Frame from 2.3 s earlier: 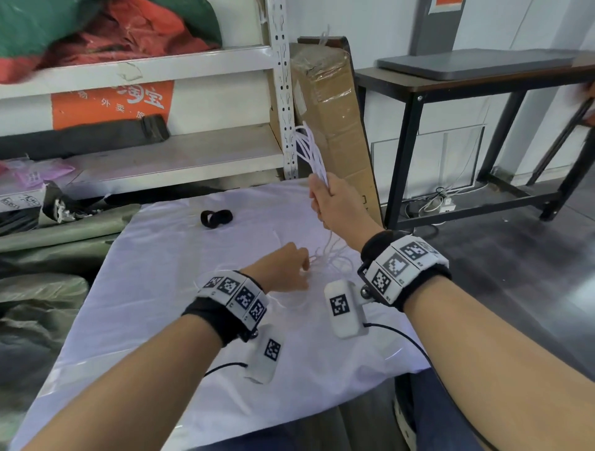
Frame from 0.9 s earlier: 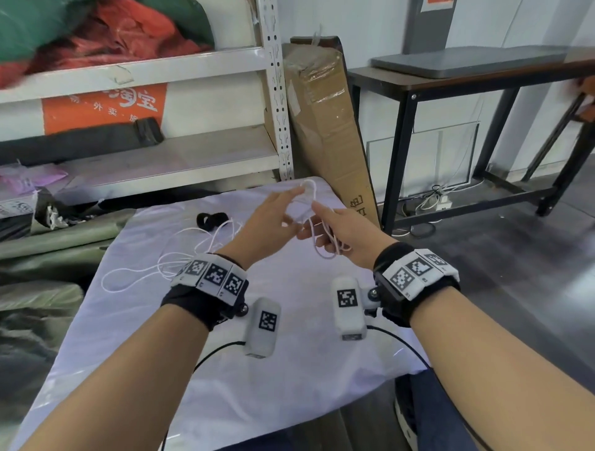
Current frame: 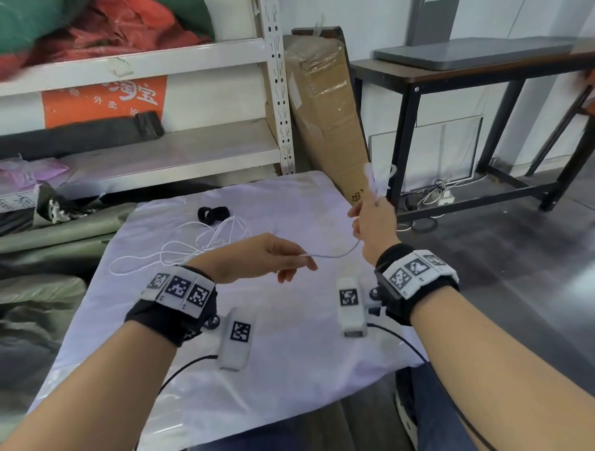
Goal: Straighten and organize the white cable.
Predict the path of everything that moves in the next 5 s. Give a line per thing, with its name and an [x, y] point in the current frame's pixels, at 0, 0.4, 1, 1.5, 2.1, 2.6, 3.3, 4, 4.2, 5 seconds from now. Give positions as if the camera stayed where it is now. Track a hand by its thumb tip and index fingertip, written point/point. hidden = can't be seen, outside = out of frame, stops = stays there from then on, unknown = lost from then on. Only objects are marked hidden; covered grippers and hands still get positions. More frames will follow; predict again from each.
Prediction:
white cable: [358, 242] [310, 241] [307, 216] [288, 221] [299, 228] [309, 204] [297, 239] [374, 201] [380, 204] [381, 190]
left hand: [307, 257]/[315, 268] [295, 215]/[283, 225] [258, 196]/[261, 187] [261, 194]/[259, 174] [272, 207]/[280, 217] [263, 209]/[260, 198] [265, 224]/[264, 227] [222, 213]/[245, 206] [185, 216]/[204, 214] [264, 213]/[288, 199]
right hand: [362, 193]/[352, 209] [304, 229]/[308, 249] [301, 218]/[299, 232] [284, 225]/[276, 244] [291, 228]/[289, 246] [304, 216]/[309, 232] [333, 227]/[331, 238] [382, 197]/[380, 201] [385, 202]/[382, 206] [389, 179]/[382, 189]

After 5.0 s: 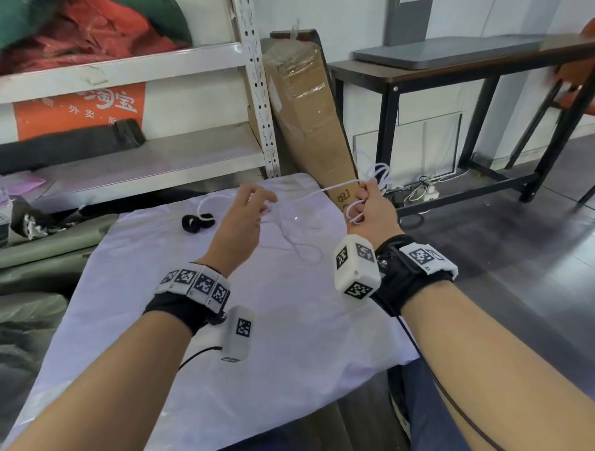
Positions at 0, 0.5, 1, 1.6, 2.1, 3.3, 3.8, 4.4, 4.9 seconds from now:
white cable: [363, 191] [378, 192] [345, 178] [411, 199] [329, 195] [296, 180] [287, 199] [288, 228] [317, 185]
left hand: [247, 219]/[271, 204] [193, 242]/[214, 242] [289, 225]/[284, 219] [213, 235]/[234, 209] [290, 219]/[285, 193] [259, 165]/[286, 185] [261, 175]/[281, 199] [230, 188]/[228, 192] [259, 198]/[261, 201]
right hand: [370, 180]/[363, 190] [383, 192]/[372, 198] [344, 175]/[337, 187] [404, 202]/[389, 205] [323, 196]/[321, 207] [292, 192]/[280, 193] [282, 201]/[269, 207] [281, 229]/[282, 245] [311, 194]/[309, 205]

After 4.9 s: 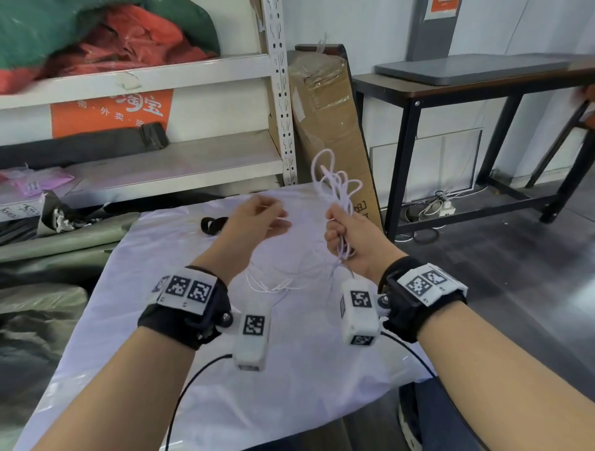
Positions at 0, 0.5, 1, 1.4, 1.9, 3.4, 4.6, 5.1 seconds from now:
white cable: [339, 195] [400, 179] [331, 247] [346, 220] [357, 184] [320, 208] [330, 205] [380, 203]
left hand: [282, 205]/[284, 208] [313, 273]/[310, 284] [187, 181]/[197, 191] [223, 211]/[228, 194] [320, 299]/[316, 294] [278, 187]/[287, 205] [315, 222]/[311, 229] [205, 215]/[219, 223]
right hand: [333, 203]/[330, 214] [384, 185]/[378, 201] [344, 250]/[353, 264] [346, 231]/[349, 242] [353, 195]/[354, 214] [321, 207]/[328, 229] [331, 200]/[331, 219] [383, 202]/[374, 216]

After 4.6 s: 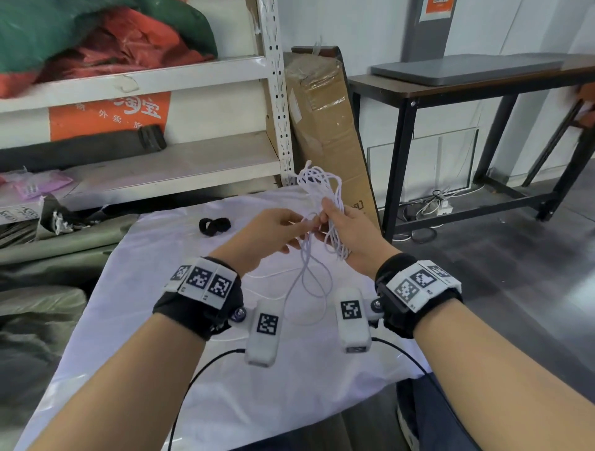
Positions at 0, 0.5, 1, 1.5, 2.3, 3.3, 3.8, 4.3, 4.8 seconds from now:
white cable: [325, 205] [375, 202] [386, 201] [363, 198] [396, 215] [355, 196] [367, 202] [300, 257] [301, 250]
left hand: [311, 221]/[307, 228] [202, 216]/[216, 224] [237, 247]/[256, 262] [287, 247]/[302, 241] [216, 219]/[229, 222] [316, 228]/[324, 224] [318, 303]/[330, 305] [296, 235]/[294, 238] [294, 244]/[295, 230]
right hand: [326, 200]/[326, 218] [378, 201]/[369, 215] [389, 206]/[378, 222] [366, 202]/[355, 213] [391, 216]/[386, 231] [358, 200]/[352, 215] [364, 213]/[359, 230] [303, 251]/[317, 273] [319, 238]/[316, 254]

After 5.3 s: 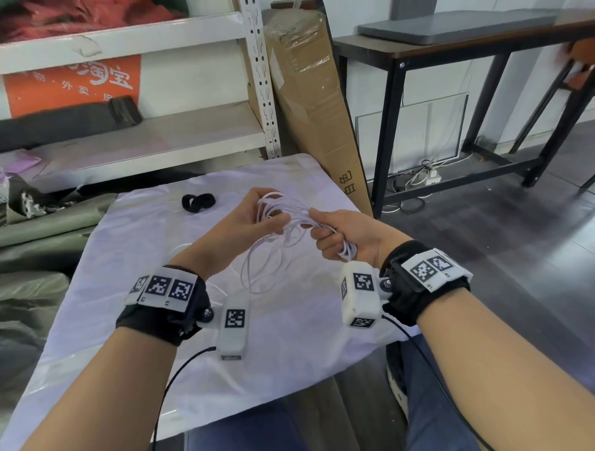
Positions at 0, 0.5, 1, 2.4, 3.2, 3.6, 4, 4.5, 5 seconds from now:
white cable: [290, 219] [287, 222] [278, 223] [292, 216] [292, 211] [285, 215] [298, 216] [293, 216] [318, 201]
left hand: [291, 215]/[286, 199] [273, 198]/[278, 190] [272, 216]/[280, 211] [289, 200]/[277, 208] [278, 203]/[270, 202] [265, 187]/[263, 186] [294, 212]/[292, 214] [285, 208]/[268, 213] [297, 188]/[298, 167]
right hand: [309, 210]/[309, 224] [301, 222]/[304, 230] [298, 210]/[288, 216] [286, 215]/[278, 212] [319, 203]/[315, 196] [290, 187]/[295, 209] [304, 172]/[307, 195] [321, 178]/[321, 201] [347, 162]/[338, 176]

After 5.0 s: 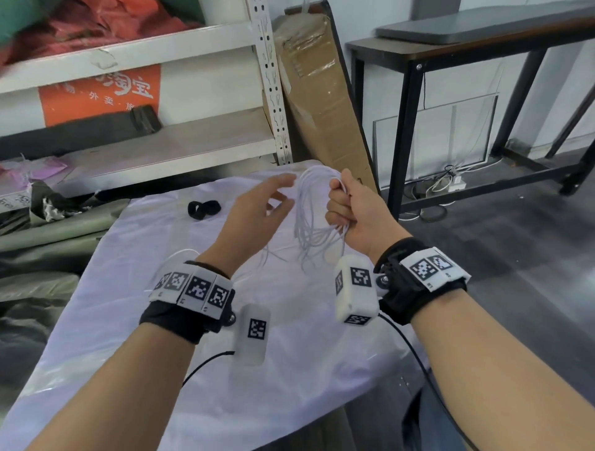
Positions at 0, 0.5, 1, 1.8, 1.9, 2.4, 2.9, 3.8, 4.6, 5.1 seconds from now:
white cable: [314, 212] [318, 215] [322, 208] [363, 209] [368, 214] [340, 201] [332, 203] [356, 215] [361, 205] [376, 217]
left hand: [292, 199]/[294, 176] [319, 215]/[308, 197] [292, 208]/[303, 204] [232, 210]/[227, 213] [200, 213]/[202, 214] [277, 206]/[284, 188] [312, 229]/[311, 232] [209, 215]/[205, 191] [295, 229]/[303, 232] [241, 221]/[241, 243]
right hand: [346, 171]/[335, 186] [348, 170]/[335, 185] [361, 167]/[348, 178] [413, 198]/[411, 196] [426, 197]/[421, 197] [387, 164]/[379, 175] [377, 159]/[372, 172] [402, 186]/[397, 198] [408, 184]/[412, 190] [433, 199]/[434, 200]

